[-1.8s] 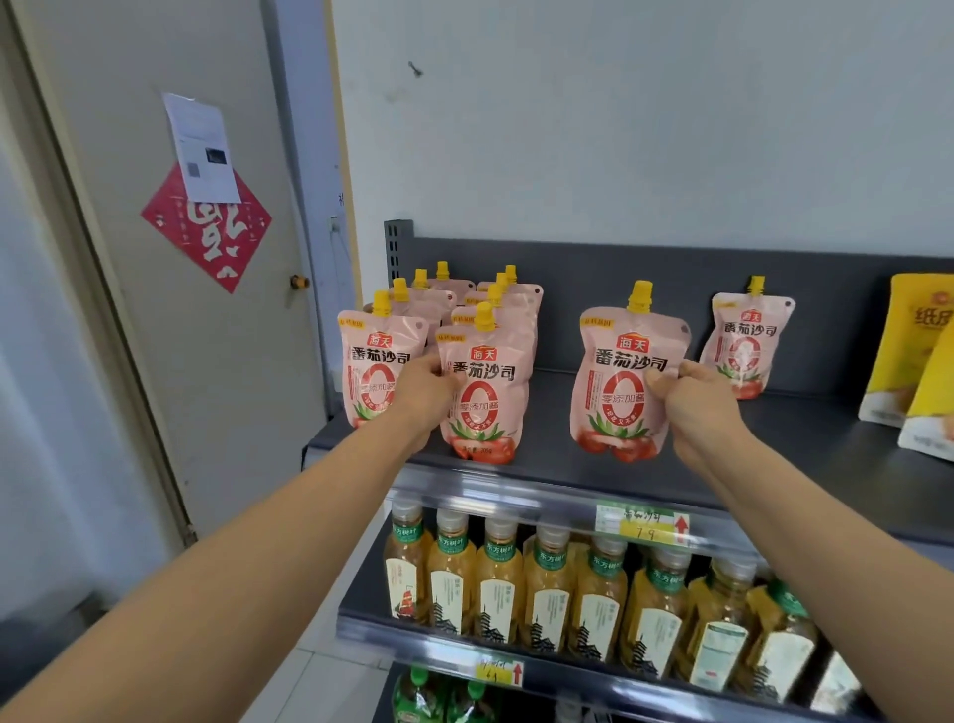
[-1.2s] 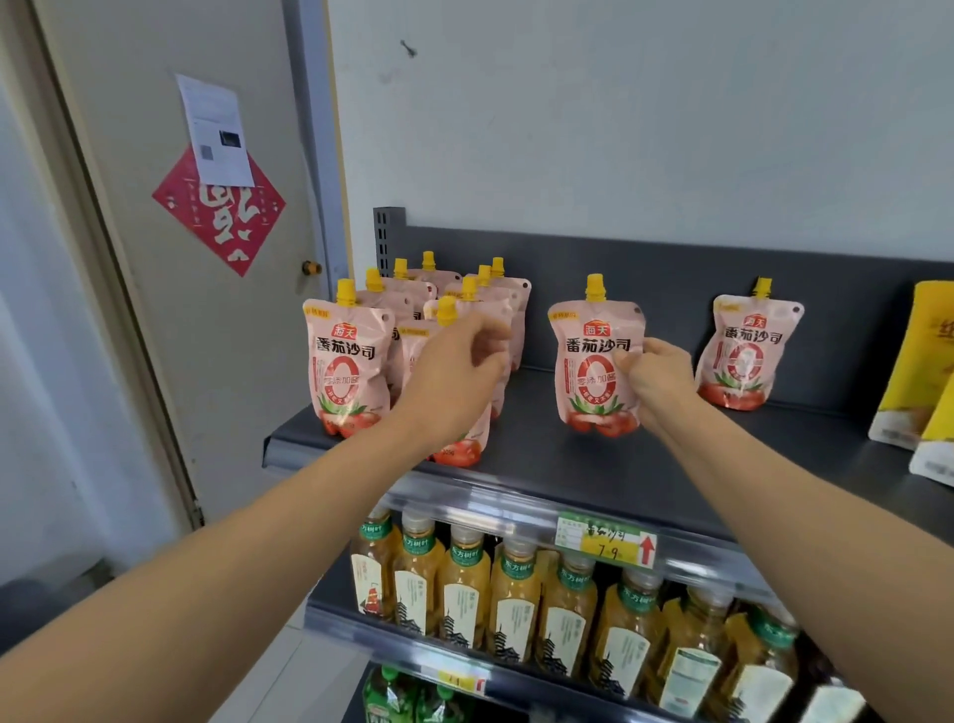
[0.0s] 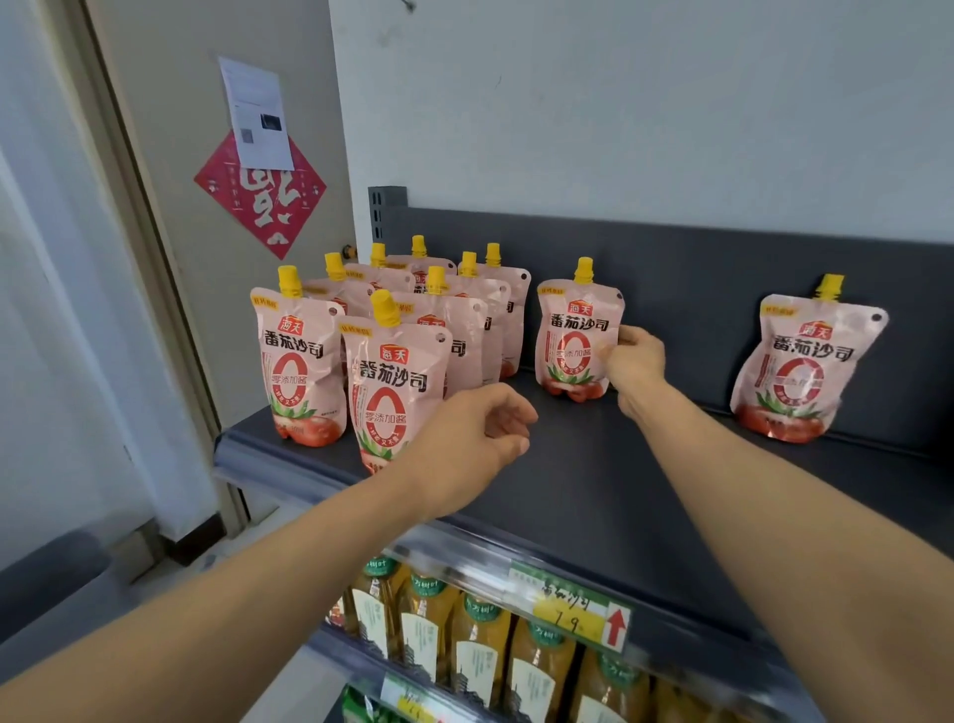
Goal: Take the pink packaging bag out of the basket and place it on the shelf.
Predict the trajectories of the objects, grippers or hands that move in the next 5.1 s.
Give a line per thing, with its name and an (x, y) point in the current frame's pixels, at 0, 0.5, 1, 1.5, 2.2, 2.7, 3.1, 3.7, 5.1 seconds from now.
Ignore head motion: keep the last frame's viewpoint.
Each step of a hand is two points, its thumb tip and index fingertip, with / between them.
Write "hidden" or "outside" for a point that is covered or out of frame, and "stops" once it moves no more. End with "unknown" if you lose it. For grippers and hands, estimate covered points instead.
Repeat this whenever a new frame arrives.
pink ketchup pouch: hidden outside outside outside outside outside outside outside (556, 439)
pink ketchup pouch: hidden outside outside outside outside outside outside outside (636, 372)
left hand: (528, 434)/(542, 418) (587, 561)/(603, 538) outside outside outside outside outside (533, 612)/(563, 603) (517, 356)/(532, 350)
right hand: (604, 345)/(600, 329) (649, 438)/(638, 419) outside outside outside outside outside outside (635, 373)/(645, 355)

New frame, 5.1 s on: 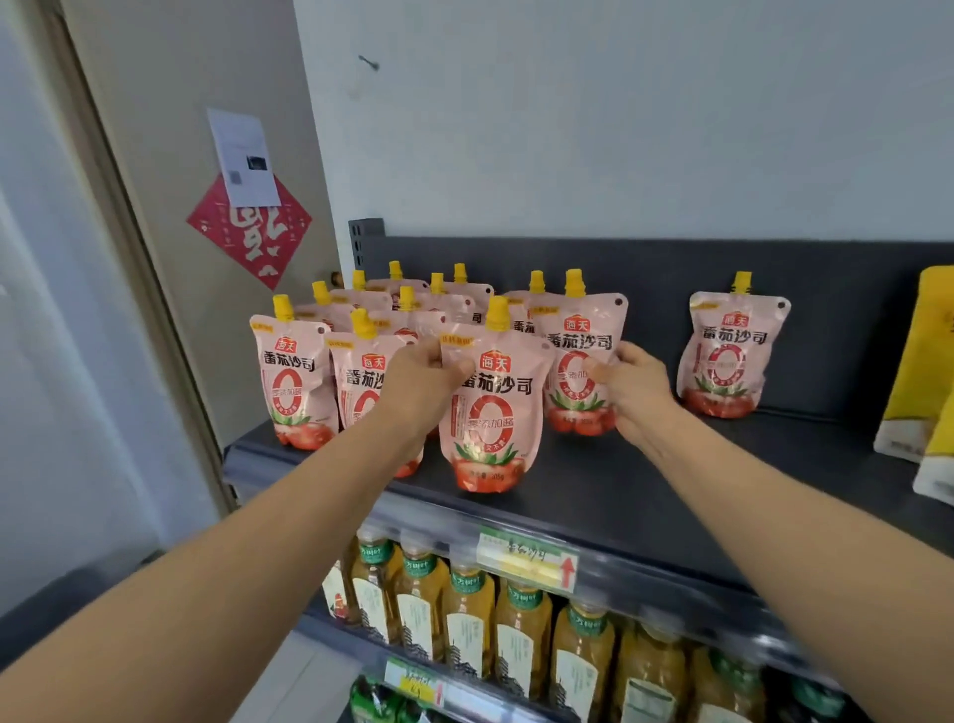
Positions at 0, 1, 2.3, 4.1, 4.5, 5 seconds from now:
pink ketchup pouch: (492, 408) (485, 414) (489, 380) hidden hidden hidden
pink ketchup pouch: (578, 362) (531, 336) (547, 321) stops
left hand: (472, 354)/(482, 347) (472, 408)/(483, 393) (483, 394)/(474, 364) outside outside unknown
right hand: (579, 364)/(584, 347) (540, 370)/(541, 354) (608, 406)/(596, 402) outside outside unknown

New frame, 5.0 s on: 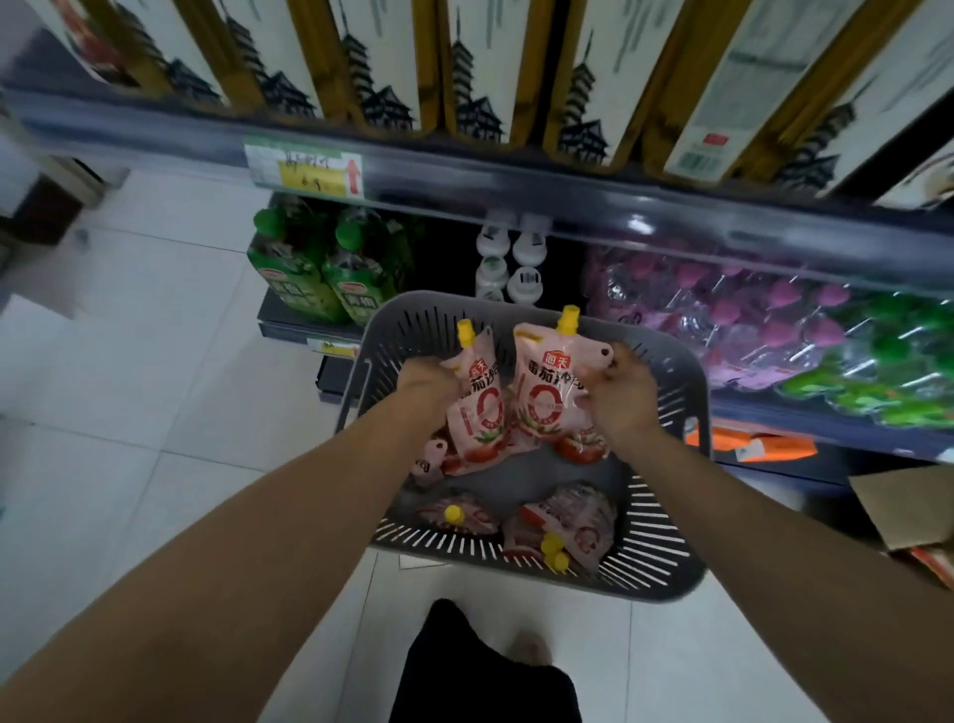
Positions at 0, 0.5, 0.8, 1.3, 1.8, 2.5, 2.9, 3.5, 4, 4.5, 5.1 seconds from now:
pink ketchup pouch: (485, 389) (474, 324) hidden hidden hidden hidden hidden hidden hidden hidden hidden
pink ketchup pouch: (576, 354) (752, 283) hidden hidden hidden hidden hidden hidden hidden hidden hidden

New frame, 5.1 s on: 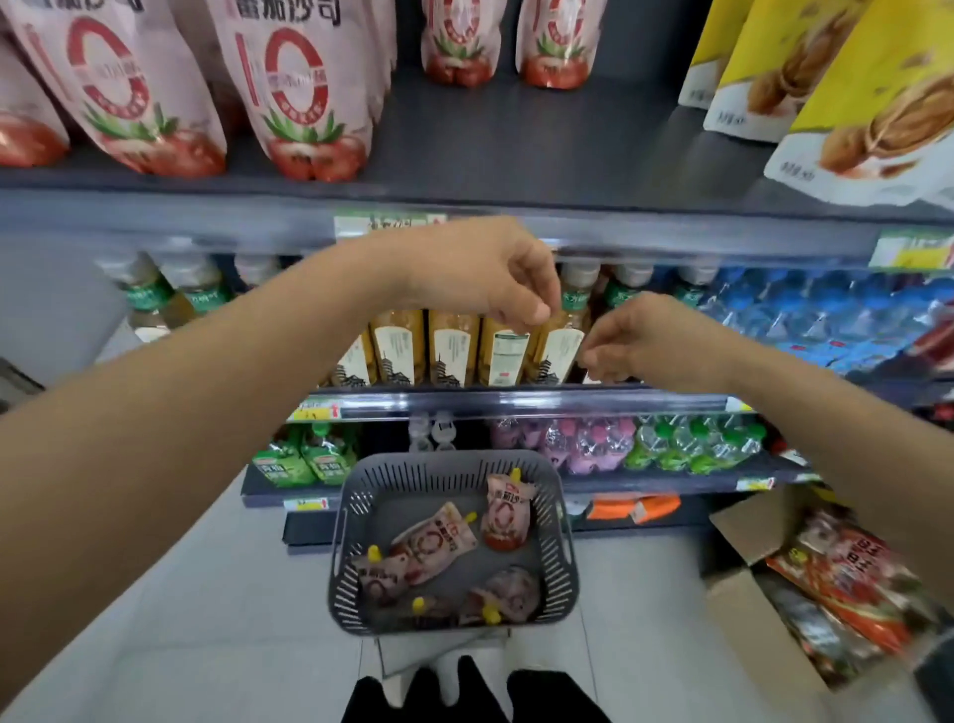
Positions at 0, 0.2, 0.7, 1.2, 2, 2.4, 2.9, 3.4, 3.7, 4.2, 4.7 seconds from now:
pink ketchup pouch: (383, 577) (383, 577) (383, 577) (383, 577) (397, 559) (406, 566) (429, 511) (423, 408) (426, 233) outside outside
pink ketchup pouch: (507, 511) (507, 511) (507, 511) (507, 511) (499, 515) (490, 517) (514, 464) (566, 309) (656, 156) outside outside
left hand: (551, 313)/(561, 310) (514, 416)/(516, 411) (401, 539)/(408, 532) (358, 556)/(369, 539) (398, 541)/(397, 526) (389, 557)/(394, 550) (417, 478)/(406, 457) (405, 330)/(398, 321) (408, 163)/(413, 119) outside outside
right hand: (583, 356)/(579, 368) (567, 431)/(564, 446) (533, 502)/(533, 513) (514, 525)/(518, 516) (498, 516)/(509, 509) (492, 516)/(497, 506) (524, 465)/(521, 449) (585, 303)/(584, 297) (678, 144)/(689, 127) outside outside

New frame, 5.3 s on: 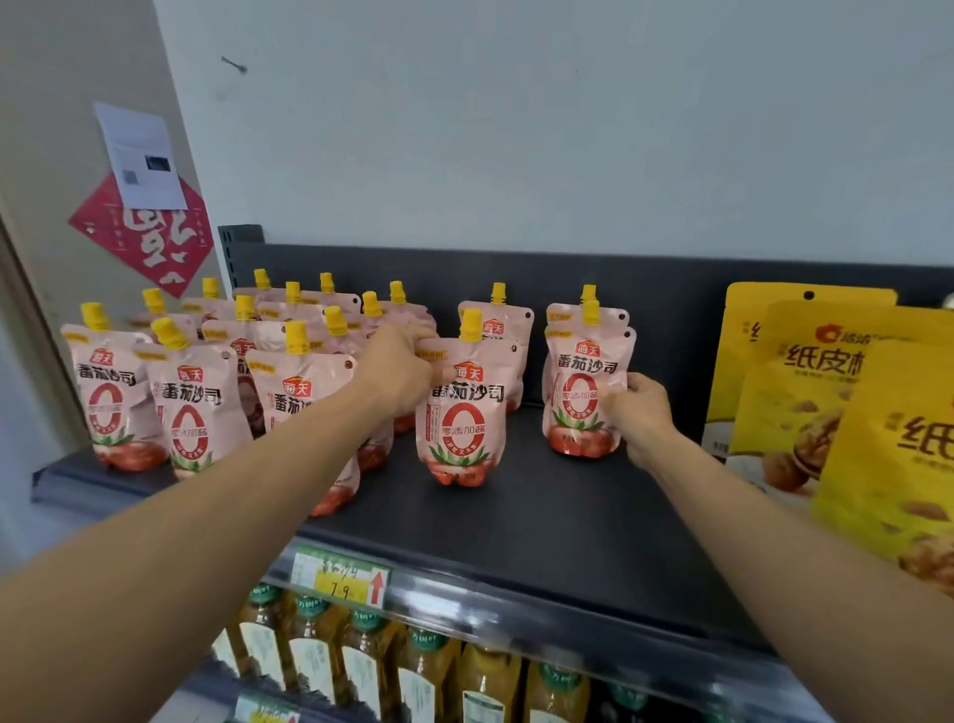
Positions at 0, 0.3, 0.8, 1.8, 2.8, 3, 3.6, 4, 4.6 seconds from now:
pink ketchup pouch: (465, 410) (464, 414) (465, 414) (476, 384) (481, 384) (482, 384) (480, 380) (485, 366) (485, 366)
left hand: (453, 366)/(443, 326) (452, 373)/(444, 338) (444, 384)/(429, 347) (459, 370)/(462, 348) (452, 386)/(459, 370) (451, 386)/(460, 369) (465, 403)/(450, 378) (475, 415)/(477, 385) outside
right hand: (595, 390)/(594, 379) (587, 413)/(595, 387) (583, 420)/(583, 387) (587, 420)/(591, 390) (590, 423)/(595, 399) (595, 427)/(593, 401) (594, 431)/(599, 402) (601, 416)/(608, 386) outside

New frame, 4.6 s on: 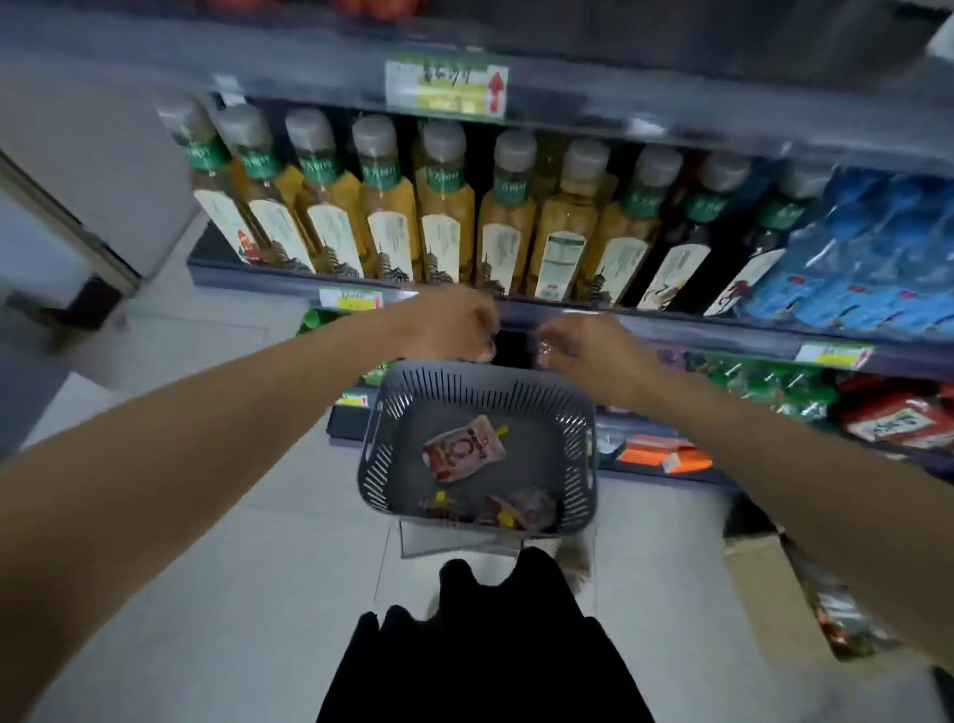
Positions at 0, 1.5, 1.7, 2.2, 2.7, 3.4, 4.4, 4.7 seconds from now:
pink ketchup pouch: (441, 507) (454, 503) (460, 496) (456, 495) (468, 471) (463, 327) outside outside
pink ketchup pouch: (529, 508) (508, 510) (511, 508) (514, 501) (536, 470) (572, 346) outside outside
left hand: (485, 349)/(488, 340) (441, 506)/(444, 490) (448, 493)/(446, 484) (442, 484)/(440, 483) (460, 468)/(449, 457) (453, 277)/(443, 265) outside outside
right hand: (541, 353)/(537, 334) (510, 521)/(485, 500) (513, 524)/(489, 498) (521, 521)/(495, 495) (552, 461)/(543, 429) (565, 289)/(571, 288) outside outside

